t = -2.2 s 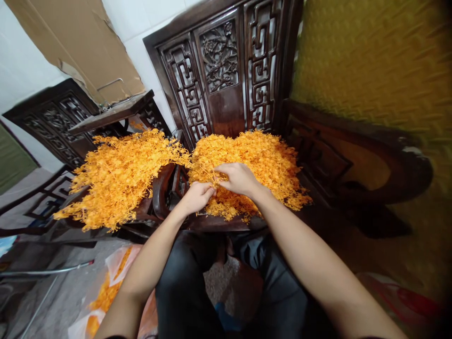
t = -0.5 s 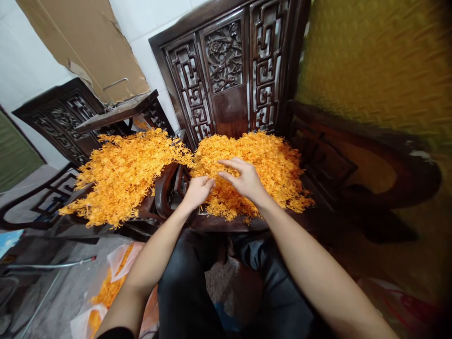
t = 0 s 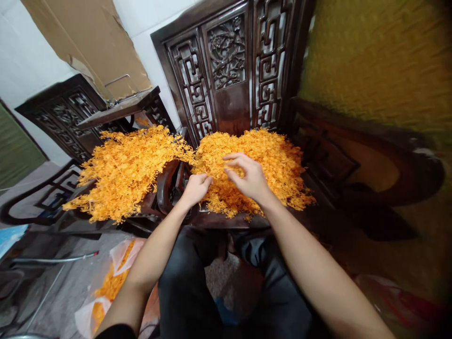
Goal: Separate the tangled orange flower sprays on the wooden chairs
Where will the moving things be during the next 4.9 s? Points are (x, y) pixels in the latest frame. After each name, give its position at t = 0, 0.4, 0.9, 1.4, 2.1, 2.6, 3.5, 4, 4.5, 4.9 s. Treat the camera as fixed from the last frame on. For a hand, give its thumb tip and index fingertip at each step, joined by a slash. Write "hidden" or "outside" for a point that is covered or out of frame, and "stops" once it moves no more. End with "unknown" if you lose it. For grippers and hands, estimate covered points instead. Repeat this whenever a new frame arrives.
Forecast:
orange flower spray with sparse blossoms: (218, 175) (213, 175) (216, 173) (214, 165) (203, 167) (209, 163) (204, 154) (227, 165) (228, 167) (228, 172)
left hand: (212, 177)/(210, 186) (209, 175)/(206, 182) (213, 171)/(211, 179) (208, 170)/(207, 176) (203, 168)/(202, 174) (208, 166)/(207, 173) (208, 159)/(206, 165) (228, 161)/(226, 167) (228, 167)/(227, 179) (232, 169)/(233, 178)

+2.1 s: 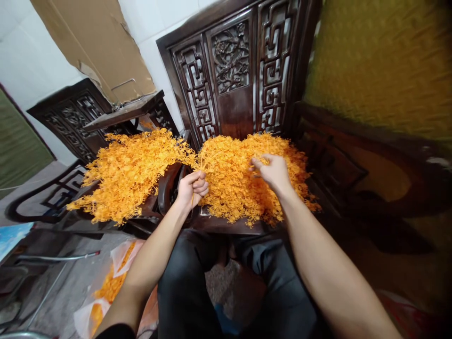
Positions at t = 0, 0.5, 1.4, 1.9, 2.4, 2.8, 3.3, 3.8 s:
orange flower spray with sparse blossoms: (204, 169) (210, 166) (205, 157) (229, 168) (229, 171) (229, 176) (234, 179) (232, 178)
left hand: (204, 171)/(203, 177) (209, 169)/(208, 176) (209, 161)/(207, 168) (229, 164)/(227, 171) (229, 171)/(228, 183) (234, 173)/(234, 181) (238, 182)/(239, 190) (234, 188)/(229, 201)
right hand: (247, 158)/(250, 161) (231, 158)/(233, 161) (242, 162)/(248, 158) (231, 165)/(234, 164) (240, 164)/(252, 146) (243, 167)/(242, 156) (237, 169)/(243, 160) (233, 184)/(233, 161)

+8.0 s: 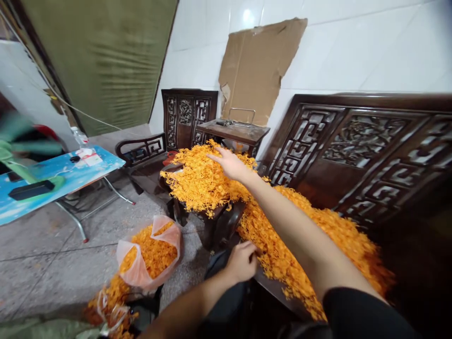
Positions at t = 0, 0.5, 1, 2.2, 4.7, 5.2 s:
bushy orange flower spray: hidden hidden (343, 181) (312, 256) hidden hidden
left hand: (253, 258)/(263, 257) (248, 256)/(257, 257) (292, 257)/(304, 253) (315, 232)/(317, 227) unknown

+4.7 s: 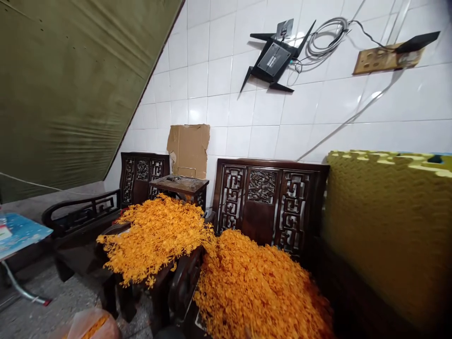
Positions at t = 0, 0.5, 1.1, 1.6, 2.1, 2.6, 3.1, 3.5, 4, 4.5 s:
bushy orange flower spray: hidden hidden outside outside outside (264, 317) (251, 312) (247, 292) (238, 277) (239, 280)

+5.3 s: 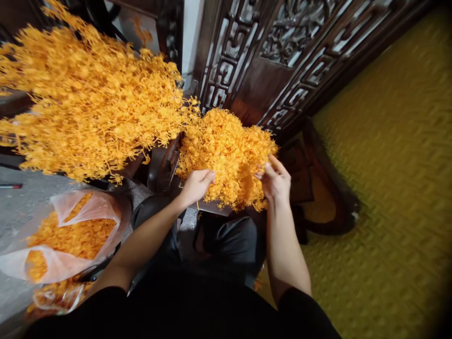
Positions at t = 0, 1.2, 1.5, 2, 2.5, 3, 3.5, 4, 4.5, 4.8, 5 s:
bushy orange flower spray: (225, 175) (228, 179) (226, 182) (231, 196) (228, 190) (228, 183) (230, 182) (219, 179) (224, 176) (221, 182) (223, 181)
left hand: (213, 173)/(211, 185) (219, 184)/(213, 193) (216, 187)/(211, 192) (221, 199)/(216, 198) (216, 190)/(210, 196) (216, 189)/(208, 197) (219, 188)/(211, 196) (208, 180)/(204, 190) (214, 184)/(208, 193) (210, 183)/(203, 193) (211, 182)/(205, 191)
right hand: (271, 163)/(271, 162) (241, 149)/(239, 149) (241, 160)/(233, 158) (222, 196)/(223, 190) (267, 156)/(263, 153) (279, 150)/(275, 158) (240, 166)/(234, 169) (270, 160)/(267, 156) (233, 160)/(232, 168) (256, 151)/(255, 154) (249, 163)/(248, 154)

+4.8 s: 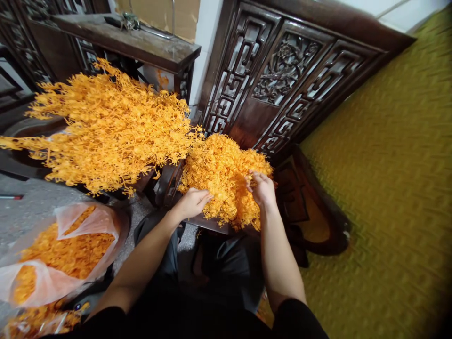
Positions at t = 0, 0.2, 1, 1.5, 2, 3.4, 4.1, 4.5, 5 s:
bushy orange flower spray: (222, 196) (223, 195) (221, 189) (224, 189) (220, 184) (217, 185) (220, 188) (221, 186) (220, 192)
left hand: (212, 197)/(205, 206) (212, 195)/(207, 204) (211, 193)/(206, 202) (213, 197)/(209, 203) (209, 189)/(205, 198) (209, 187)/(209, 186) (213, 192)/(213, 192) (213, 179)/(216, 189) (219, 185)/(216, 198)
right hand: (252, 169)/(251, 171) (246, 179)/(245, 172) (249, 176)/(248, 175) (242, 179)/(245, 189) (246, 186)/(245, 176) (226, 184)/(225, 200) (217, 191)/(224, 204) (229, 201)/(226, 193) (223, 185)/(227, 189)

